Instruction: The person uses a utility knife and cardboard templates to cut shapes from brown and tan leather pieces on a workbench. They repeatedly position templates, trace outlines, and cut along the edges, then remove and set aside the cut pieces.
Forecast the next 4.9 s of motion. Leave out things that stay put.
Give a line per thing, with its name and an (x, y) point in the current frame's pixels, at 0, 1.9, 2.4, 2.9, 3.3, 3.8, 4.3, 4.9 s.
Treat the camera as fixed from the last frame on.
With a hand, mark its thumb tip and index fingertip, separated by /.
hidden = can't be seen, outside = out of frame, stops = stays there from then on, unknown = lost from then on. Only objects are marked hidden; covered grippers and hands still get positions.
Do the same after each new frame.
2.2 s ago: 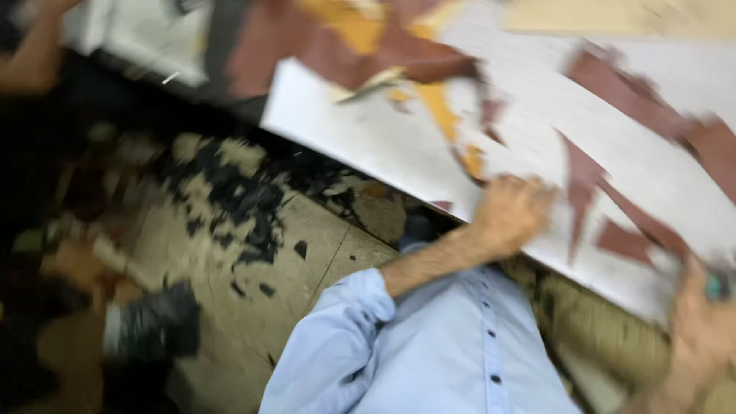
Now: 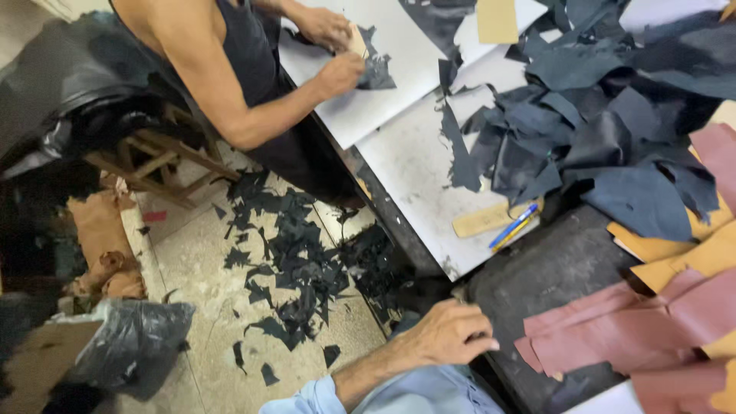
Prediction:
left hand: (492, 344)/(484, 330) (441, 337)/(420, 337) (437, 336)/(415, 335) (439, 378)/(418, 361) outside/(444, 405) outside outside outside

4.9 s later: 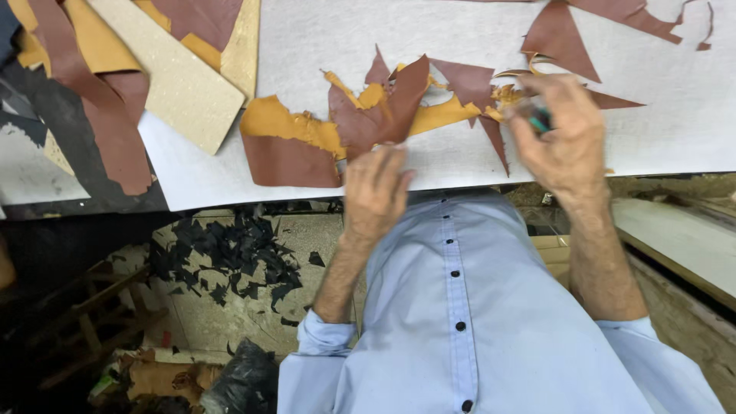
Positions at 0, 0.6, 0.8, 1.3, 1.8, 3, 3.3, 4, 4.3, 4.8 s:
teal utility knife: (537, 120) (580, 67) (626, 110) (633, 105) (526, 101) (632, 100) (662, 110) (661, 105) (631, 105) (487, 132)
long ragged brown leather strip with tan back: (374, 124) (390, 107) (391, 110) (392, 132) (374, 113) (428, 122) (396, 97) (413, 136) (425, 129) (413, 126)
forked brown leather scrap: (581, 98) (591, 110) stops
left hand: (415, 171)/(402, 143) (284, 141)/(284, 133) (236, 108)/(216, 86) (231, 148)/(230, 129) (268, 169)/(223, 144) (260, 151)/(245, 125) (160, 149)/(153, 153) (311, 187)/(290, 158) (409, 206)/(386, 139) (392, 186)/(355, 122)
right hand: (509, 100)/(523, 78) (545, 57)/(547, 72) (644, 65)/(638, 76) (633, 75)/(629, 102) (504, 98)/(534, 84) (611, 99)/(616, 86) (630, 82)/(641, 74) (628, 90)/(645, 67) (615, 98)/(649, 67) (471, 124)/(499, 83)

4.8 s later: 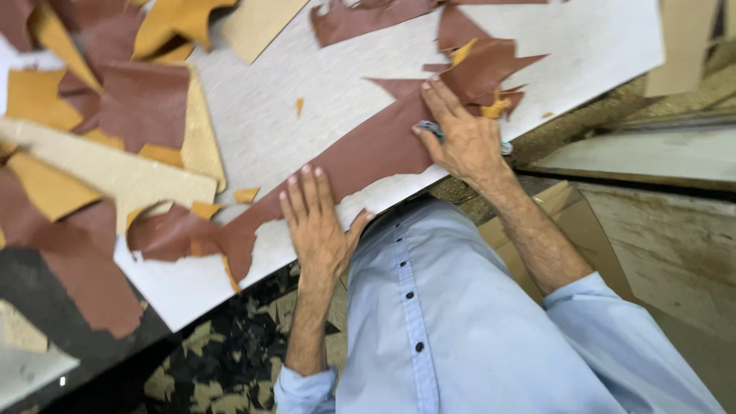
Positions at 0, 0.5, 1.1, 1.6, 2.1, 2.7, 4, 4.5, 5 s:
teal utility knife: (435, 131) (538, 123) (694, 54) (638, 83) (544, 154) (422, 173) (452, 163) (427, 140) (406, 118)
long ragged brown leather strip with tan back: (370, 152) (393, 152) stops
long cardboard template marked 4XL/XL: hidden outside outside outside (250, 113) (294, 200) (314, 189) stops
left hand: (374, 213)/(317, 170) (441, 186)/(389, 126) (415, 165)/(364, 121) (292, 31)/outside (261, 159)/(221, 117) (295, 235)/(269, 199) (308, 213)/(305, 189) stops
right hand: (418, 131)/(426, 88) (533, 107)/(548, 84) (657, 54)/(679, 43) (620, 85)/(640, 61) (529, 146)/(535, 129) (419, 172)/(416, 148) (446, 164)/(450, 150) (420, 140)/(421, 124) (418, 133)/(414, 116)

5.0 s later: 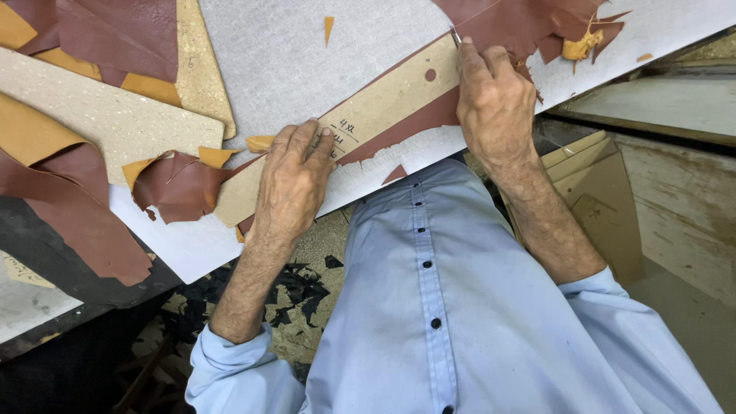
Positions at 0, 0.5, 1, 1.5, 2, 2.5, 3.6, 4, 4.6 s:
teal utility knife: (458, 41) (513, 162) (469, 170) (414, 160) (433, 121) (579, 51) (318, 141) (321, 135) (418, 176)
long cardboard template marked 4XL/XL: (343, 130) (343, 130) (343, 130) (343, 130) (343, 130) (343, 130) (229, 131) (232, 140) (222, 117)
left hand: (330, 165)/(326, 132) (332, 161)/(328, 129) (321, 160)/(323, 130) (318, 164)/(326, 134) (317, 168)/(327, 139) (317, 179)/(322, 149) (300, 143)/(292, 138) (307, 143)/(298, 144) (350, 130)/(322, 112)
right hand: (470, 64)/(469, 39) (505, 152)/(509, 138) (459, 166)/(462, 150) (430, 164)/(420, 156) (377, 167)/(362, 160) (487, 99)/(466, 87) (331, 164)/(328, 142) (342, 159)/(328, 136) (409, 191)/(418, 166)

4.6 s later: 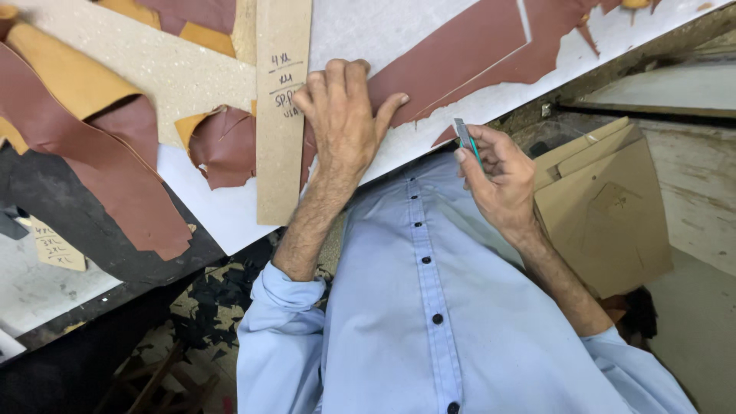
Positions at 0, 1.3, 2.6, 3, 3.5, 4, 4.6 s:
teal utility knife: (466, 140) (503, 102) outside outside outside outside (509, 3)
long ragged brown leather strip with tan back: (535, 52) (535, 52) outside outside (440, 61) (446, 36) (439, 40)
tapered brown leather cutout: (446, 60) (116, 188) stops
left hand: (395, 95)/(367, 77) (170, 241)/(101, 248) (506, 26)/outside (520, 7)/(503, 9) (382, 98)/(353, 68) (385, 100)/(370, 79) (466, 121)/(425, 48)
right hand: (456, 156)/(465, 130) (480, 95)/(488, 94) outside outside (556, 1)/outside outside (500, 13)/outside

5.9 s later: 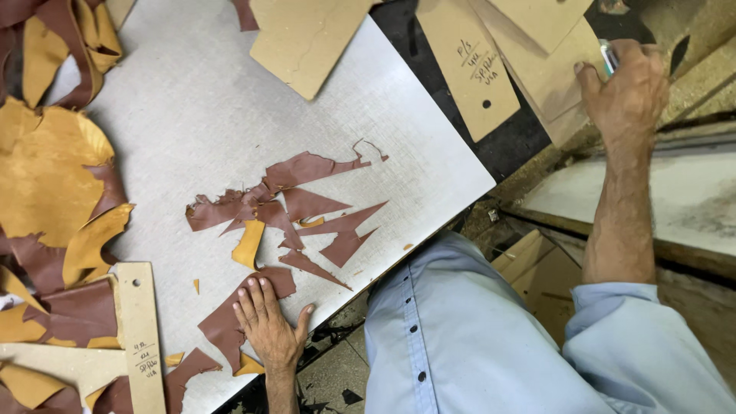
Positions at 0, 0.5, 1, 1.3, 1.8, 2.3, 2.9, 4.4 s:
teal utility knife: (608, 58) (519, 33) (436, 10) (448, 111) (336, 243) (299, 297) (336, 270) (319, 253)
short speckled cardboard template with hole: (112, 316) (112, 316) (112, 316) (112, 316) (112, 316) (112, 316) (106, 336) (246, 301)
squarish brown leather piece with tan back: (83, 310) (83, 310) (83, 310) (83, 310) (83, 310) (121, 293) hidden (96, 305)
left hand: (313, 306)/(263, 281) (315, 302)/(267, 279) (319, 299)/(270, 275) (327, 286)/(270, 264) (301, 294)/(243, 280) (173, 279)/(137, 292) (102, 316)/(90, 323) (254, 324)/(240, 309)

